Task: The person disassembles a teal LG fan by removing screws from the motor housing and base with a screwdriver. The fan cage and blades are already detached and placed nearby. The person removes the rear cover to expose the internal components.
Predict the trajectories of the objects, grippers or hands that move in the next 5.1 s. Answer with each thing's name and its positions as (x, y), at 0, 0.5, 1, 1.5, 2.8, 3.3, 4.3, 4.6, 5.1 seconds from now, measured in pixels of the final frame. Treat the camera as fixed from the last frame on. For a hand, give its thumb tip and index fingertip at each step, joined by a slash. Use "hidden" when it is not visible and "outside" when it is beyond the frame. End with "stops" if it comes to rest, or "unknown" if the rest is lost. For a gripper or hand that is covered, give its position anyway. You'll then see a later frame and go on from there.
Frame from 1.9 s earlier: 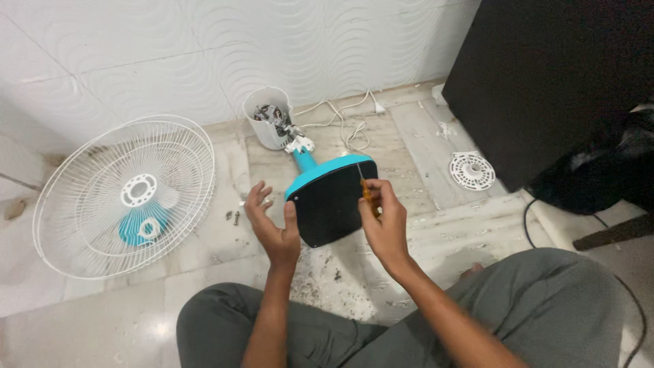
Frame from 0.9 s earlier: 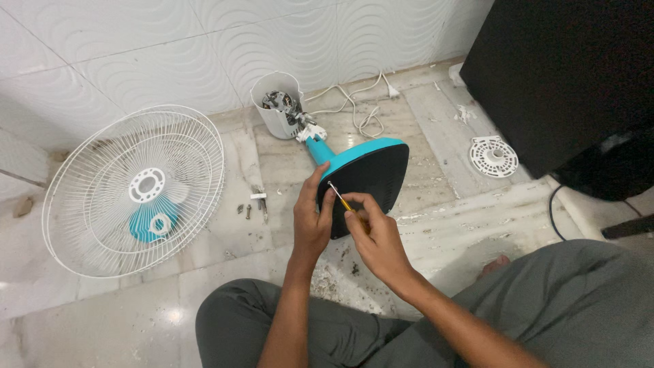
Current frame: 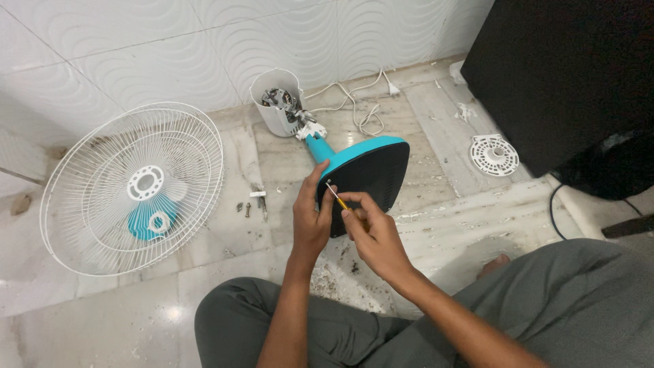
yellow-handled screwdriver: (343, 205) (345, 205) (347, 204) (349, 205) (343, 207) (345, 198) (347, 193) (358, 204) (353, 201)
right hand: (345, 213)/(340, 199) (347, 214)/(340, 201) (347, 212)/(342, 198) (349, 213)/(345, 198) (347, 214)/(333, 210) (346, 207)/(342, 195) (348, 205)/(344, 187) (360, 194)/(348, 192) (348, 203)/(344, 180)

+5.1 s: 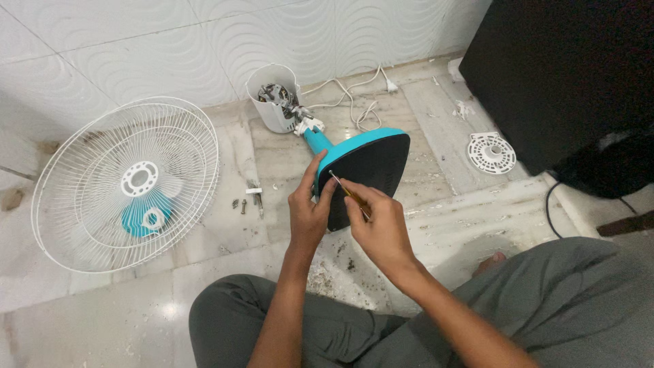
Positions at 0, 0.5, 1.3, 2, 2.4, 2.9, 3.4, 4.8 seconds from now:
right hand: (345, 197)/(341, 174) (348, 197)/(342, 188) (350, 201)/(346, 183) (360, 197)/(349, 188) (351, 205)/(346, 183) (361, 194)/(352, 199) (352, 202)/(350, 189) (347, 201)/(352, 177)

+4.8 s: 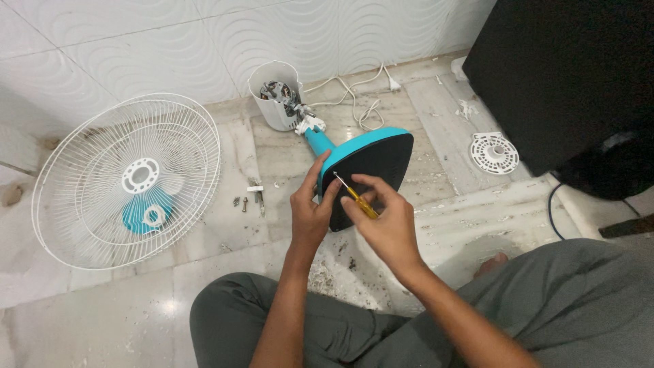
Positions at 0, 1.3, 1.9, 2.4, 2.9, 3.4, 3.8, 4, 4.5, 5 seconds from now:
left hand: (340, 181)/(326, 151) (340, 182)/(326, 153) (339, 181)/(325, 152) (340, 182)/(327, 153) (338, 181)/(325, 153) (338, 182)/(325, 153) (338, 182)/(325, 152) (336, 180)/(322, 150) (329, 182)/(325, 171) (328, 181)/(320, 170)
right hand: (349, 201)/(354, 177) (357, 195)/(362, 187) (363, 205)/(349, 188) (362, 196)/(366, 200) (355, 202)/(351, 186) (355, 196)/(360, 189) (356, 200)/(352, 186) (357, 198)/(353, 184) (355, 197)/(356, 191) (350, 205)/(345, 193)

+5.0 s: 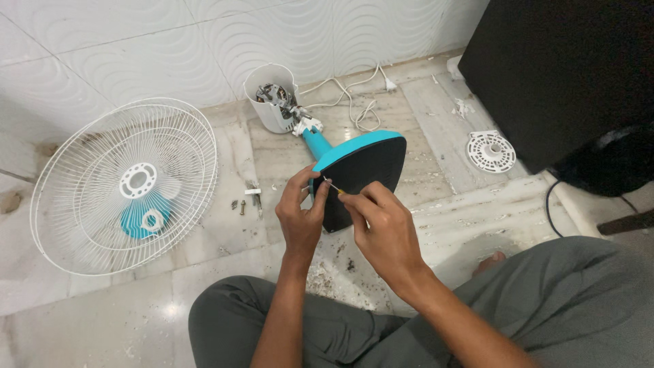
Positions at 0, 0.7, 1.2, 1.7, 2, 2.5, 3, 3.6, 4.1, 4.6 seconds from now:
yellow-handled screwdriver: (346, 196) (357, 200) (358, 197) (381, 196) (378, 198) (458, 153) (464, 163) (461, 159) (436, 143) (402, 212)
small silver screw: (327, 180) (330, 181) (331, 183) (345, 189) (344, 190) hidden hidden (442, 159) stops
left hand: (326, 182)/(317, 172) (328, 184)/(324, 178) (330, 184)/(320, 185) (349, 196)/(344, 193) (345, 198)/(344, 193) (341, 195)/(340, 183) (331, 208)/(296, 164) (336, 205)/(308, 193) (341, 204)/(320, 186) (340, 204)/(323, 187)
right hand: (348, 206)/(343, 194) (356, 209)/(364, 206) (356, 204)/(360, 199) (354, 197)/(352, 186) (352, 201)/(352, 185) (432, 148)/(436, 142) (449, 167)/(452, 165) (448, 160)/(453, 157) (428, 149)/(428, 151) (399, 214)/(401, 213)

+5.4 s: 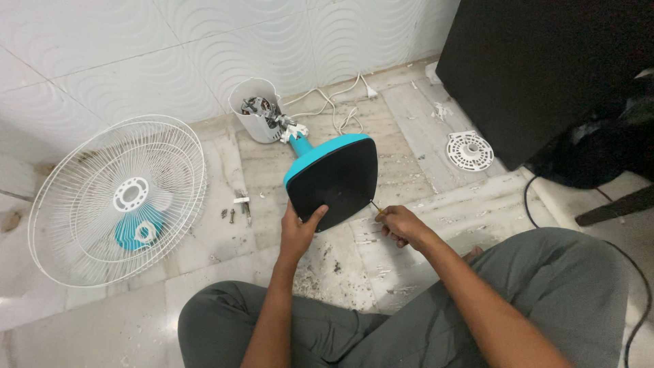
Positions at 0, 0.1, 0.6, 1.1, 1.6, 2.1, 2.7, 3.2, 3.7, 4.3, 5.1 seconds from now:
right hand: (380, 218)/(377, 221) (384, 218)/(376, 221) (376, 217)/(375, 222) (381, 216)/(380, 212) (379, 220)/(381, 212) (385, 217)/(382, 208) (382, 214)/(374, 216) (383, 217)/(386, 209) (384, 210)/(377, 217) (383, 218)/(388, 210) (381, 214)/(383, 205)

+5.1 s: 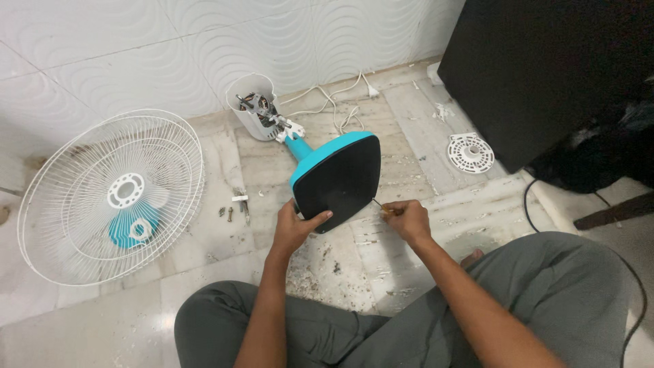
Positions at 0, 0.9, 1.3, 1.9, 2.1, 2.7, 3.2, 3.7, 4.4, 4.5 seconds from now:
yellow-handled screwdriver: (387, 210) (387, 213) (390, 222) (386, 213) (387, 218) (387, 213) (393, 199) (394, 198) (431, 178) (439, 172)
right hand: (382, 214)/(384, 204) (381, 221)/(388, 215) (385, 216)/(382, 223) (380, 218)/(385, 219) (381, 216)/(378, 222) (378, 221)/(385, 216) (375, 200)/(379, 209) (376, 204)/(375, 205) (420, 182)/(423, 182) (425, 174)/(429, 176)

